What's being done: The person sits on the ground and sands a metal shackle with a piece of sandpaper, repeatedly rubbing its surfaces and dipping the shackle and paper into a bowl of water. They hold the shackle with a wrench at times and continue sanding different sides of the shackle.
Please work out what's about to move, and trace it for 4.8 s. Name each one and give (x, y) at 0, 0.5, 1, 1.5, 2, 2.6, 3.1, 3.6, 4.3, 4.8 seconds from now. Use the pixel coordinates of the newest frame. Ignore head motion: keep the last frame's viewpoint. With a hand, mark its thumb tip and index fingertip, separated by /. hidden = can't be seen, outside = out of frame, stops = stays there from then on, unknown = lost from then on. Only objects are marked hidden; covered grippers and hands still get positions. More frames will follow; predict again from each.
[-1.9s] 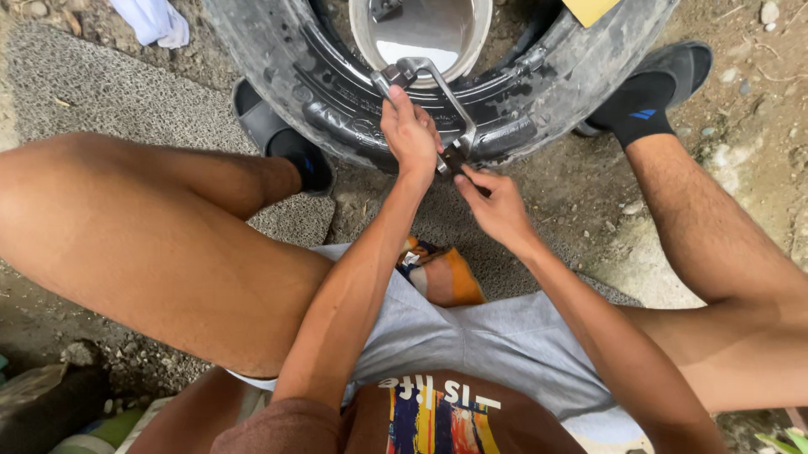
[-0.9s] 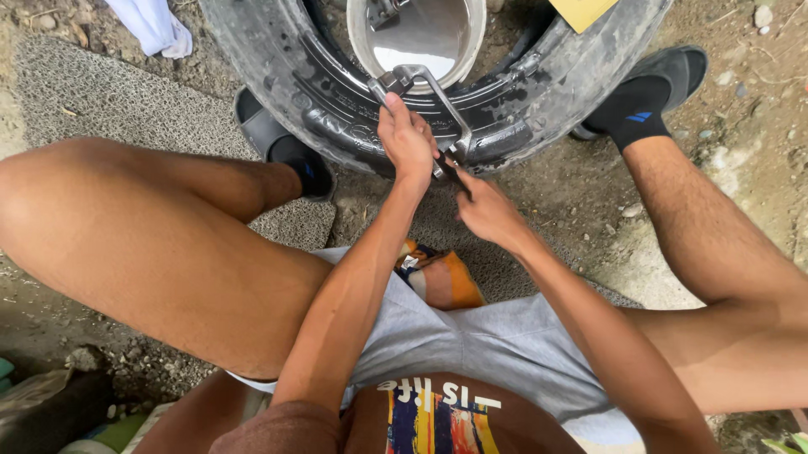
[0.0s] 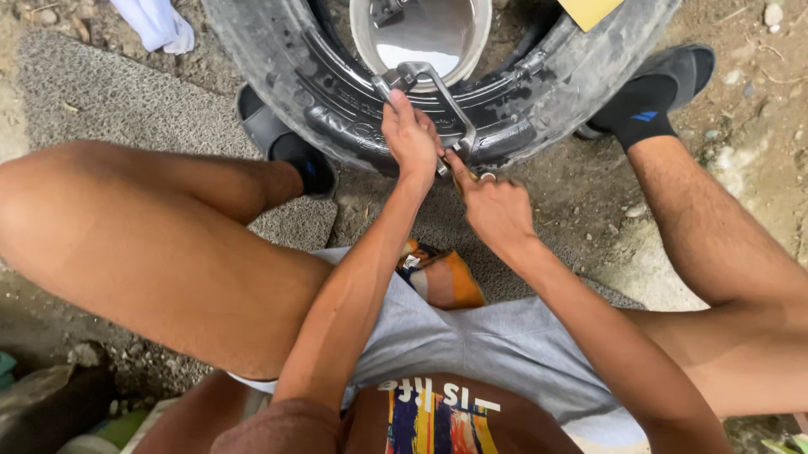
small folded piece of sandpaper: (460, 172) (461, 171) (459, 165) (464, 188) (462, 181) (460, 182) (457, 167) (458, 177) (457, 173) (461, 167)
right hand: (474, 196)/(450, 150) (457, 192)/(450, 151) (478, 189)/(448, 150) (481, 205)/(457, 155) (471, 191)/(448, 145) (466, 199)/(449, 148) (460, 186)/(452, 153) (466, 193)/(451, 162) (455, 184)/(447, 148) (454, 184)/(446, 157)

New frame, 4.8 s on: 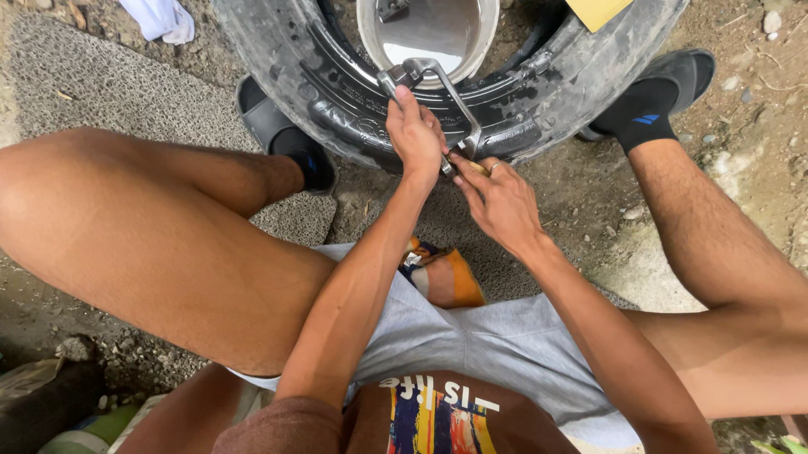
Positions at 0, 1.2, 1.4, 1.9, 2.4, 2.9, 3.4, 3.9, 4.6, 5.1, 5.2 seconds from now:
small folded piece of sandpaper: (466, 165) (470, 167) (473, 175) (456, 165) (462, 177) (469, 168) (526, 158) (473, 178) (470, 173) (459, 167) (467, 176)
right hand: (459, 182)/(451, 156) (483, 190)/(454, 146) (485, 195)/(460, 149) (478, 194)/(453, 148) (466, 189)/(453, 162) (480, 199)/(451, 147) (532, 174)/(522, 141) (493, 207)/(471, 162) (482, 199)/(453, 154) (472, 191)/(443, 145) (486, 205)/(454, 156)

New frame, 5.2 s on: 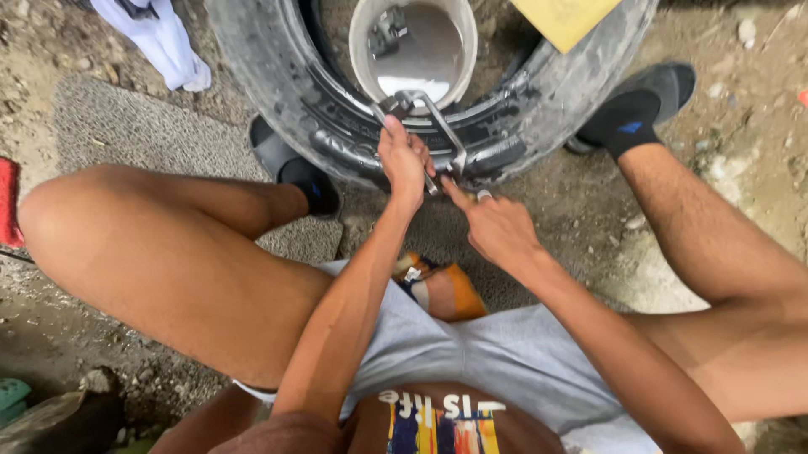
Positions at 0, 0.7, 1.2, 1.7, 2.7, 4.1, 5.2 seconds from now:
metal shackle bracket: (423, 140) (427, 133) (421, 140) (419, 142) (430, 124) (432, 125) (417, 143)
small folded piece of sandpaper: (461, 192) (511, 175) (487, 186) (474, 188) (493, 178) (481, 178) (533, 177)
left hand: (385, 116)/(405, 136) (462, 128)/(447, 116) (466, 149)/(451, 146) (467, 158)/(449, 151) (494, 128)/(471, 136) (491, 128)/(460, 141) (465, 158)/(447, 153)
right hand: (481, 217)/(447, 173) (519, 191)/(497, 159) (509, 211)/(478, 174) (485, 213)/(459, 176) (502, 189)/(474, 160) (490, 198)/(481, 189) (524, 186)/(518, 167)

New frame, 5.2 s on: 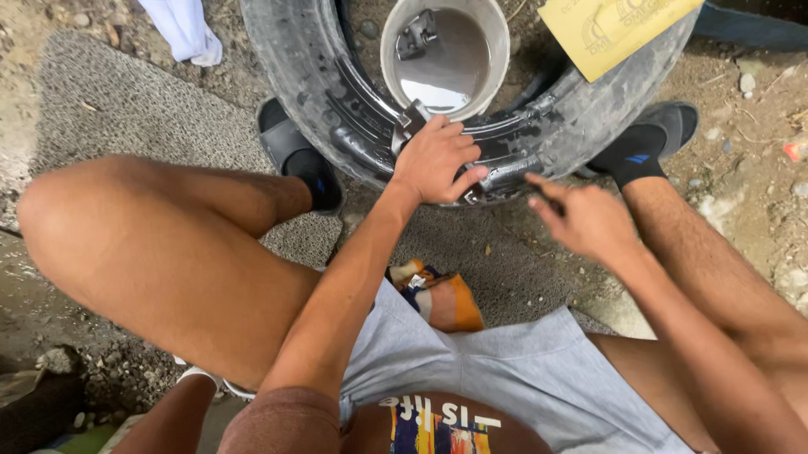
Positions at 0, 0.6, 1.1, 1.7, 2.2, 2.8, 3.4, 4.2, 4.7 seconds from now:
metal shackle bracket: (438, 151) (446, 138) (414, 0) (428, 48) (415, 69) (419, 72) (416, 68) (378, 78) (424, 147)
small folded piece of sandpaper: (547, 198) (445, 79) (465, 57) outside (458, 59) (423, 47) (466, 56) (433, 70) (423, 89)
left hand: (486, 172)/(466, 165) (451, 113)/(434, 129) outside/(402, 40) (432, 49)/(438, 78) (383, 43)/(428, 84) (392, 31)/(427, 41) (385, 36)/(418, 58) (358, 62)/(365, 75) (389, 106)/(408, 122)
right hand: (538, 206)/(533, 186) (440, 81)/(454, 88) (449, 33)/(439, 51) outside (453, 34)/(442, 44) (410, 23)/(408, 49) (472, 21)/(462, 27) (428, 42)/(422, 70) (431, 94)/(419, 79)

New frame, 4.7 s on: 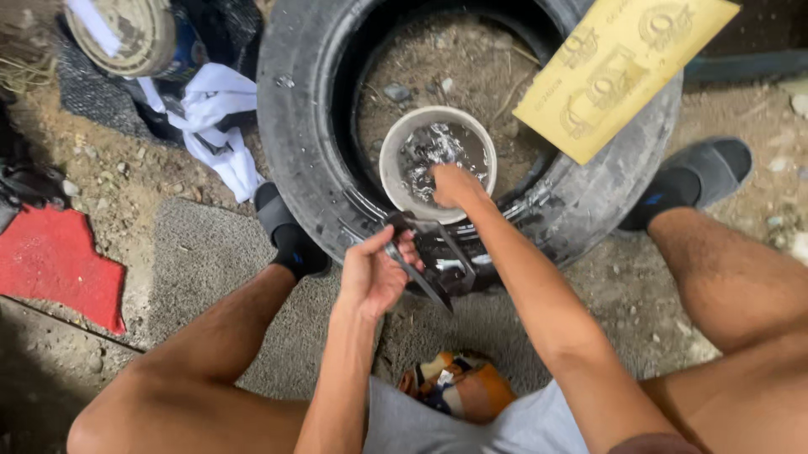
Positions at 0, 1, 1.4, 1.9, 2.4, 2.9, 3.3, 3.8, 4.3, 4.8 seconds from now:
metal shackle bracket: (427, 256) (416, 249) (416, 251) (411, 257) (437, 234) (441, 272) (432, 256) (423, 255) (416, 249) (415, 249)
left hand: (389, 227)/(408, 236) (409, 248)/(419, 251) (412, 256)/(400, 250) (417, 257)/(411, 261) (438, 261)/(423, 259) (416, 270)/(411, 263) (411, 245)/(413, 248) (410, 239)/(406, 237) (393, 235)/(421, 244) (412, 241)/(417, 266)
right hand: (443, 189)/(430, 177) (452, 182)/(447, 177) (451, 184)/(443, 177) (438, 183)/(448, 182) (438, 187)/(441, 174) (432, 189)/(436, 177) (436, 186)/(436, 174) (447, 198)/(452, 194) (436, 193)/(441, 185) (429, 189)/(439, 184)

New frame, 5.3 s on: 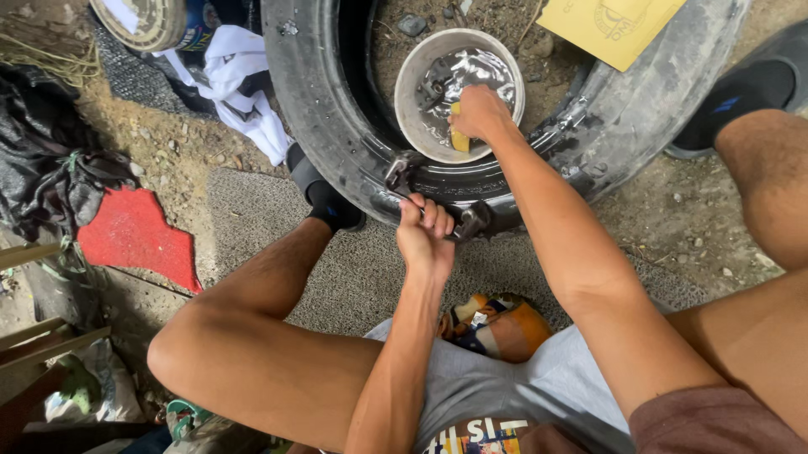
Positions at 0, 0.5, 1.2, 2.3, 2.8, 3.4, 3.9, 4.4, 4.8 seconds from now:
metal shackle bracket: (436, 202) (429, 210) (431, 207) (454, 203) (454, 202) (453, 205) (457, 207) (459, 201) (459, 199)
small folded piece of sandpaper: (460, 130) (455, 117) (460, 99) (521, 175) (529, 169) (529, 173) (520, 177) (513, 154) (510, 154)
left hand: (398, 198)/(419, 205) (411, 199)/(425, 195) (473, 241)/(468, 179) (500, 210)/(477, 163) (503, 209)/(479, 168) (502, 207)/(479, 163) (504, 206)/(476, 163) (509, 207)/(479, 191) (512, 209)/(478, 180)
right hand: (452, 122)/(466, 111) (469, 123)/(468, 118) (444, 108)/(460, 102) (504, 169)/(515, 180) (510, 164)/(520, 182) (511, 165)/(521, 179) (497, 176)/(521, 185) (493, 165)/(510, 161) (485, 162)/(506, 162)

